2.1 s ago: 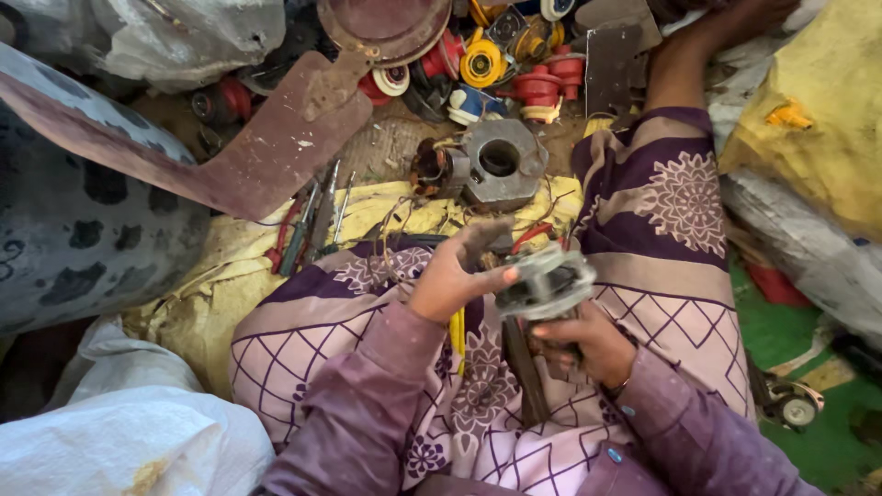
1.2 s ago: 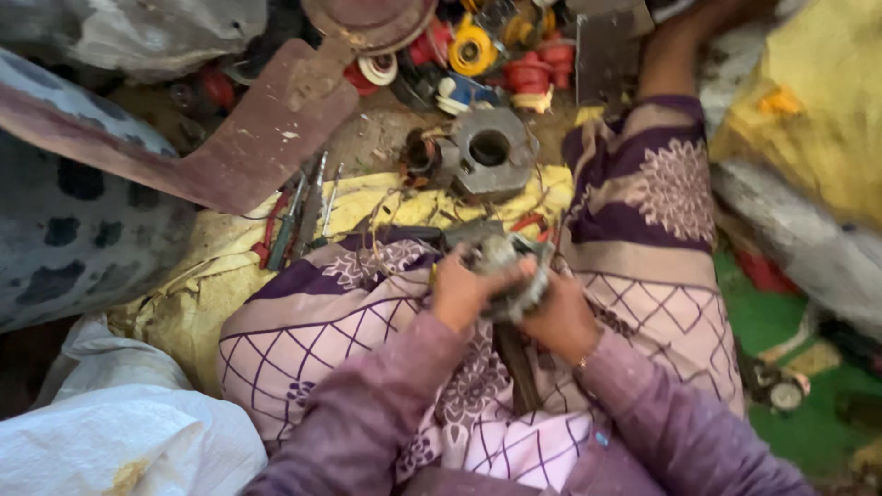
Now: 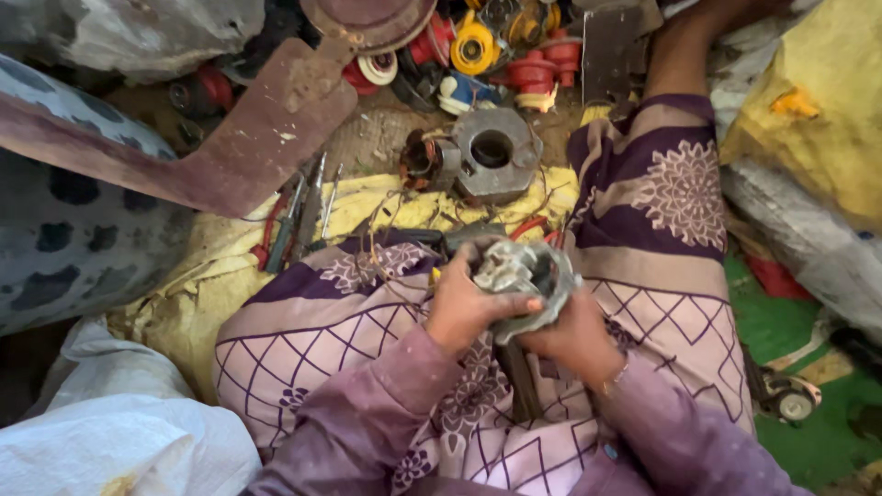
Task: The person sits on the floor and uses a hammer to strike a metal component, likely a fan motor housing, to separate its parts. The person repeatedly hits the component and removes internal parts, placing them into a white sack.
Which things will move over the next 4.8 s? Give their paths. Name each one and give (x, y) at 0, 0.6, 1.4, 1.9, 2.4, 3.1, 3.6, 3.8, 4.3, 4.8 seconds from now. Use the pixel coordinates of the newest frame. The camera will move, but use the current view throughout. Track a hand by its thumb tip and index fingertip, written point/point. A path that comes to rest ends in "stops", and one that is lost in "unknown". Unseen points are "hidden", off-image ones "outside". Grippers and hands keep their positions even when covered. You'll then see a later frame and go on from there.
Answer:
silver motor end housing: (525, 284) (541, 270) (552, 267) (511, 235) (489, 201) (470, 177) (454, 182) (461, 190) (463, 196) (402, 208)
motor rotor with shaft: hidden hidden hidden (540, 259) (482, 244) (446, 225) (434, 219) (441, 225) (447, 225) hidden
stator with copper windings: (429, 160) (429, 160) (324, 175) (372, 210) stops
left hand: (534, 299)/(503, 240) (411, 208)/(357, 182) (323, 167)/(308, 181) (498, 261)/(473, 262) (493, 237)/(486, 225) (480, 238)/(445, 206) (460, 240)/(429, 212) (459, 240)/(429, 215) (457, 247)/(434, 223) (458, 216)/(418, 185)
right hand: (513, 329)/(527, 276) (518, 305)/(517, 286) (525, 307)/(526, 287) (522, 285)/(547, 246) (501, 303)/(537, 244) (500, 313)/(499, 295) (498, 309)/(493, 293) (495, 307)/(494, 294) (485, 303)/(500, 287) (487, 310)/(495, 274)

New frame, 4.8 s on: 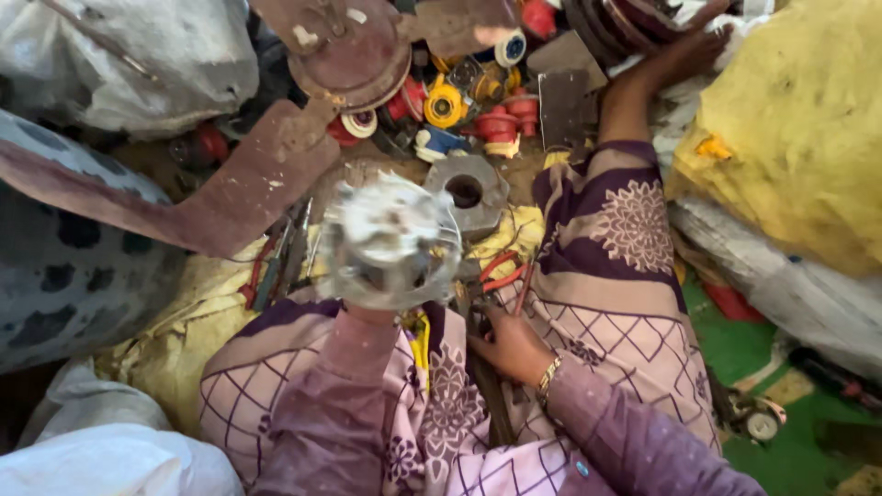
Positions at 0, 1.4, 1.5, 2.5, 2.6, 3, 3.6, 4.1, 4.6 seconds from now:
silver motor end housing: (391, 240) (453, 206) (457, 215) (464, 189) (456, 209) (462, 193) (446, 218) (499, 252) (520, 289)
motor rotor with shaft: hidden (426, 213) (431, 216) (452, 186) (451, 203) (433, 182) (425, 242) (454, 225) (482, 254)
left hand: (442, 246)/(406, 219) (452, 221)/(413, 173) (455, 222)/(416, 173) (481, 208)/(435, 150) (474, 208)/(435, 157) (462, 205)/(419, 160) (405, 204)/(433, 190) (464, 216)/(460, 213) (496, 242)/(488, 232)
right hand: (472, 337)/(478, 302) (472, 341)/(480, 314) (472, 340)/(480, 311) (479, 343)/(485, 317) (478, 342)/(485, 315) (474, 344)/(482, 316) (507, 301)/(511, 289) (509, 315)/(560, 242) (518, 311)/(530, 250)

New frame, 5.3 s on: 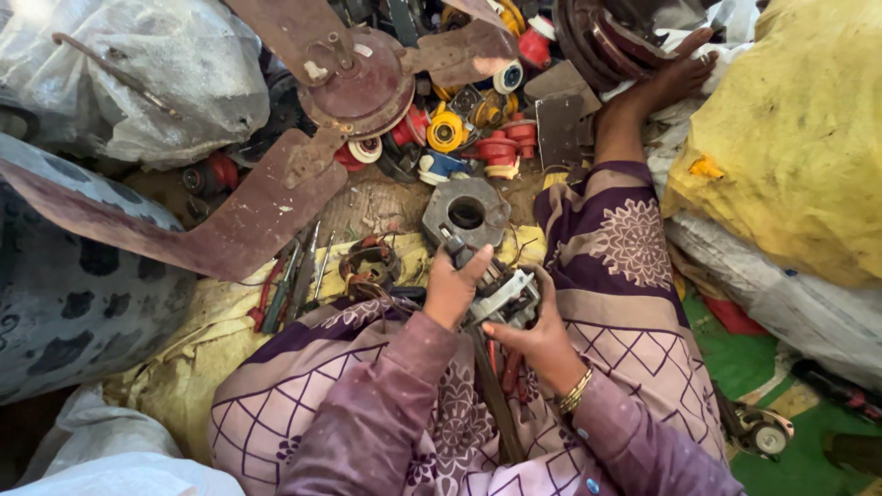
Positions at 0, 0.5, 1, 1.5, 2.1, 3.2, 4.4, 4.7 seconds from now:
silver motor end housing: (506, 299) (520, 327) (497, 323) (449, 251) (475, 232) (542, 170) (538, 189) (502, 233)
motor rotor with shaft: (473, 265) (489, 284) (466, 290) (406, 241) (466, 216) (623, 150) (620, 190) (548, 223)
left hand: (487, 249)/(480, 246) (482, 265)/(496, 246) (467, 235)/(477, 245) (419, 203)/(426, 201) (494, 203)/(477, 200) (387, 242)/(384, 238) (420, 255)/(417, 259) (421, 258)/(416, 262)
right hand: (489, 327)/(523, 264) (560, 323)/(511, 311) (495, 356)/(500, 288) (525, 303)/(530, 275) (509, 308)/(520, 277) (585, 184)/(639, 146) (579, 213)/(634, 183) (523, 236)/(554, 210)

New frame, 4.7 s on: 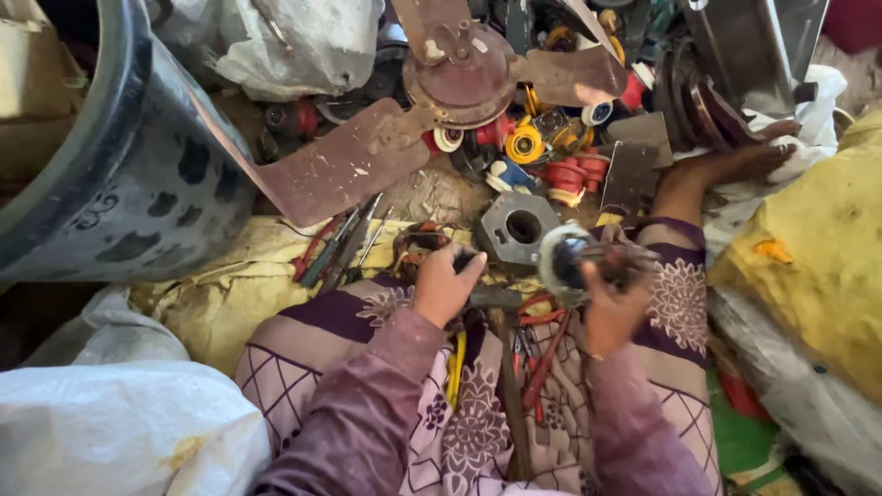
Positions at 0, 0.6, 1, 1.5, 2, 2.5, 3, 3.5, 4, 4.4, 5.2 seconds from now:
silver motor end housing: (565, 259) (550, 265) (581, 235) (526, 281) (531, 295) (541, 289) (533, 241) (655, 203) (549, 253) (539, 256) (528, 250)
motor rotor with shaft: (613, 262) (596, 258) (629, 250) (575, 261) (570, 281) (587, 279) (560, 239) (743, 223) (568, 240) (545, 230) (539, 229)
left hand: (485, 260)/(475, 262) (492, 262)/(482, 264) (489, 264)/(481, 266) (535, 326)/(512, 228) (527, 328)/(520, 251) (538, 339)/(528, 238) (502, 263)/(467, 206) (506, 264)/(475, 212) (512, 267)/(490, 233) (542, 283)/(514, 226) (504, 266)/(498, 254)
right hand: (585, 267)/(621, 252) (569, 268)/(604, 251) (591, 251)/(641, 230) (554, 280)/(584, 249) (519, 342)/(551, 269) (533, 326)/(569, 264) (518, 259)/(572, 218) (613, 243)/(710, 210) (531, 269)/(590, 240) (541, 278)/(573, 250) (594, 239)/(577, 242)

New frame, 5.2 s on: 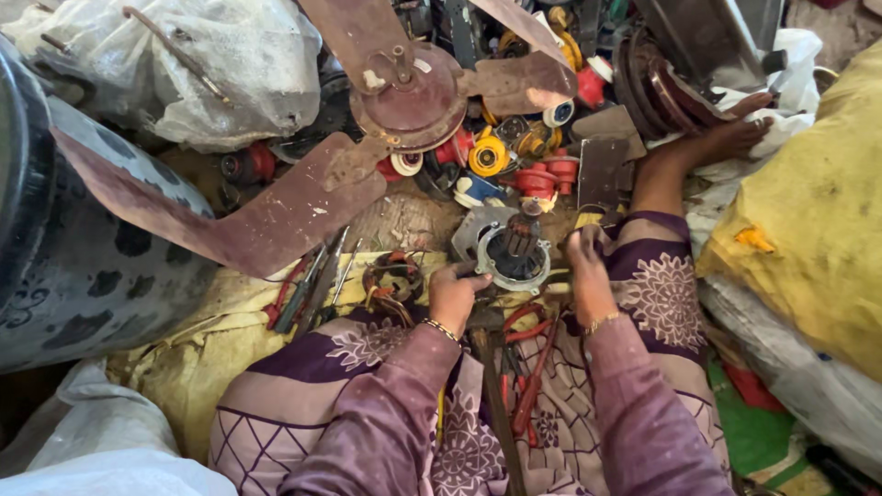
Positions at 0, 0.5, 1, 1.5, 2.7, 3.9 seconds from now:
silver motor end housing: (513, 258) (516, 267) (502, 267) (508, 270) (535, 263) (505, 274)
motor rotor with shaft: (521, 234) (531, 245) (513, 242) (523, 241) (563, 246) (516, 245)
left hand: (489, 277)/(482, 264) (489, 262)/(482, 262) (477, 254)/(460, 267) (479, 256)/(471, 274) (497, 258)/(488, 268) (477, 254)/(470, 266)
right hand: (578, 240)/(563, 243) (556, 255)/(538, 260) (539, 260)/(537, 246) (553, 249)/(548, 264) (585, 258)/(568, 265) (541, 262)/(535, 279)

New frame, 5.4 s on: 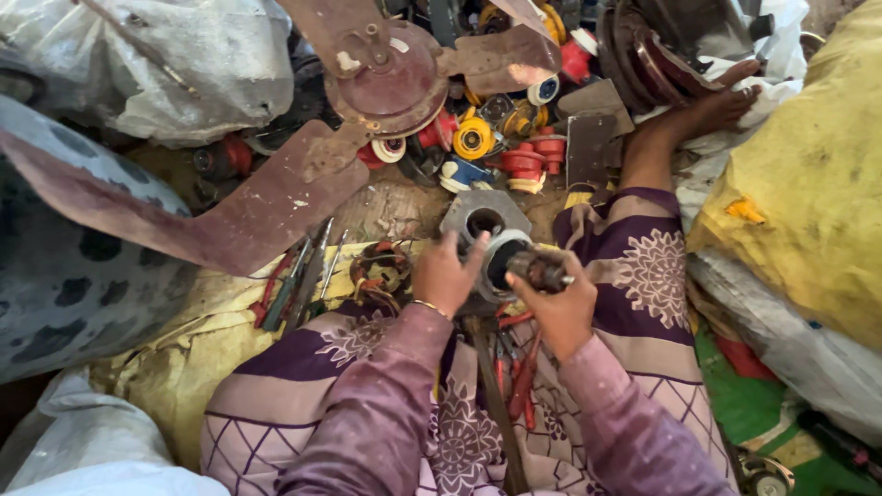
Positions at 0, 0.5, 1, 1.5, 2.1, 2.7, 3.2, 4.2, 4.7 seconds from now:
silver motor end housing: (506, 265) (514, 284) (509, 287) (510, 286) (519, 278) (488, 278) (584, 190) stops
motor rotor with shaft: (543, 271) (528, 321) (519, 342) (524, 343) (534, 323) (524, 315) (544, 295) (846, 418) hidden
left hand: (487, 236)/(460, 239) (510, 277)/(494, 280) (535, 297)/(510, 233) (534, 292)/(507, 263) (538, 308)/(523, 231) (398, 202)/(416, 210) (398, 209)/(412, 213) (467, 248)/(458, 253) (454, 255)/(444, 254)
right hand: (508, 278)/(534, 253) (570, 293)/(521, 321) (508, 343)/(515, 351) (506, 342)/(517, 353) (517, 336)/(513, 324) (505, 338)/(516, 319) (520, 303)/(534, 298) (831, 407)/(855, 399) outside

